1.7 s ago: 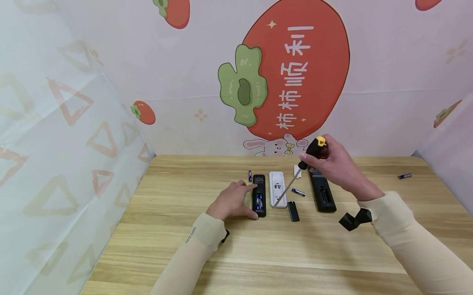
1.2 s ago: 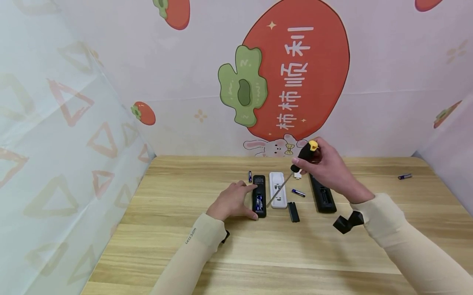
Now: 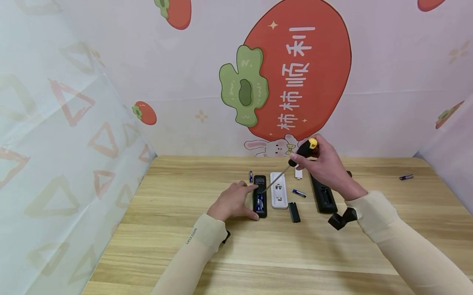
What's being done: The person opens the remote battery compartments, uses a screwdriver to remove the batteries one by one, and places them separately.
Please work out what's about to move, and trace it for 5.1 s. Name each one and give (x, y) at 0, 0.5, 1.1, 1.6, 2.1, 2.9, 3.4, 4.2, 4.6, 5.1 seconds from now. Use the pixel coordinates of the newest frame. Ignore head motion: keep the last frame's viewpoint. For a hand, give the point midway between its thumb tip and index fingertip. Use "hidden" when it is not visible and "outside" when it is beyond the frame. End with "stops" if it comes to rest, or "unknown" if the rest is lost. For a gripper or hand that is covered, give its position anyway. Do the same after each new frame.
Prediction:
screwdriver with black and yellow handle: (290, 166) (291, 165) (293, 163) (295, 162) (295, 165) (292, 168) (289, 169) (287, 171) (284, 177) (280, 186)
right hand: (293, 149) (293, 149) (294, 151) (297, 150) (298, 154) (292, 158) (290, 159) (287, 162) (283, 171) (276, 184)

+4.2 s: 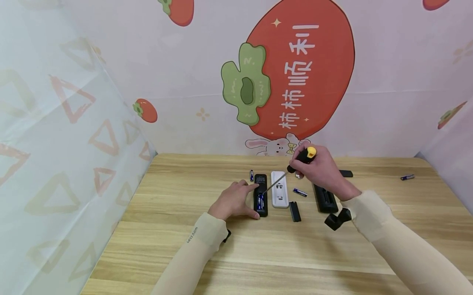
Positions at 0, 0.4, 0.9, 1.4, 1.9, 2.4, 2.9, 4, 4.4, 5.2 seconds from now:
screwdriver with black and yellow handle: (289, 170) (286, 176) (282, 185) (281, 191) (284, 184) (286, 169) (287, 166) (283, 194) (284, 180) (282, 172)
right hand: (289, 161) (285, 170) (278, 183) (278, 191) (282, 182) (284, 160) (286, 156) (280, 194) (281, 178) (278, 167)

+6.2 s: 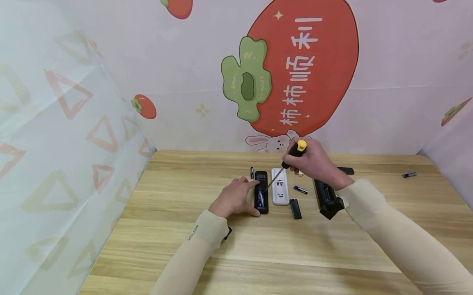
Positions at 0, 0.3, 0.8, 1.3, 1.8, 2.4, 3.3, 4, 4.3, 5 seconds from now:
screwdriver with black and yellow handle: (284, 167) (284, 167) (285, 167) (286, 167) (288, 165) (292, 163) (292, 167) (285, 177) stops
blue and silver battery: (262, 197) (262, 164) (254, 157) (255, 163) stops
right hand: (282, 159) (282, 158) (283, 158) (285, 157) (288, 156) (292, 153) (291, 158) (283, 168) stops

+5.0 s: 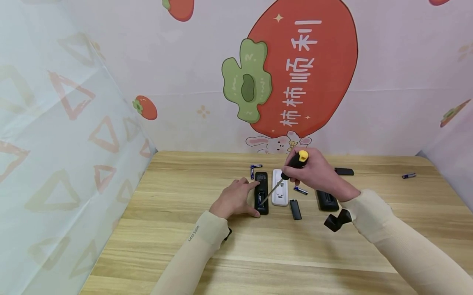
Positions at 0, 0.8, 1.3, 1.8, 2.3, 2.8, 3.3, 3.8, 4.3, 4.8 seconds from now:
screwdriver with black and yellow handle: (284, 177) (280, 189) (284, 179) (284, 182) (284, 187) (284, 185) (283, 177) (283, 176) (281, 186) (280, 199)
right hand: (281, 170) (277, 188) (282, 173) (282, 177) (280, 185) (280, 182) (280, 171) (280, 171) (277, 183) (275, 200)

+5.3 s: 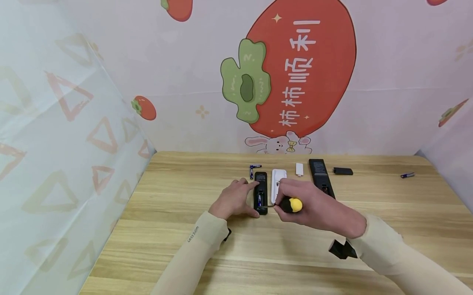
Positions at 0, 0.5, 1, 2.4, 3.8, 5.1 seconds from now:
screwdriver with black and yellow handle: (279, 206) (281, 208) (282, 209) (281, 210) (288, 189) (300, 183)
blue and silver battery: (259, 200) (259, 200) (259, 200) (260, 200) (262, 186) (263, 184)
right hand: (275, 211) (277, 215) (277, 216) (278, 217) (285, 202) (300, 190)

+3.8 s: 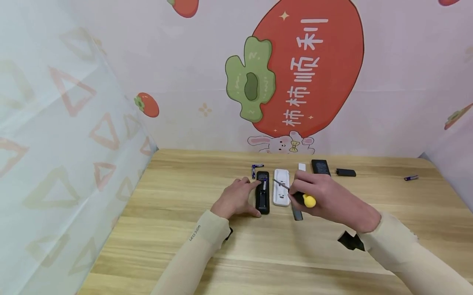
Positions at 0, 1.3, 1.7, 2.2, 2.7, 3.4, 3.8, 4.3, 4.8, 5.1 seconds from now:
screwdriver with black and yellow handle: (292, 190) (305, 184) (320, 184) (339, 186) (357, 188) (378, 186) (383, 190) (388, 193) (393, 192) (395, 191)
right hand: (288, 202) (304, 191) (317, 188) (335, 182) (352, 179) (359, 169) (360, 171) (364, 173) (371, 173) (373, 173)

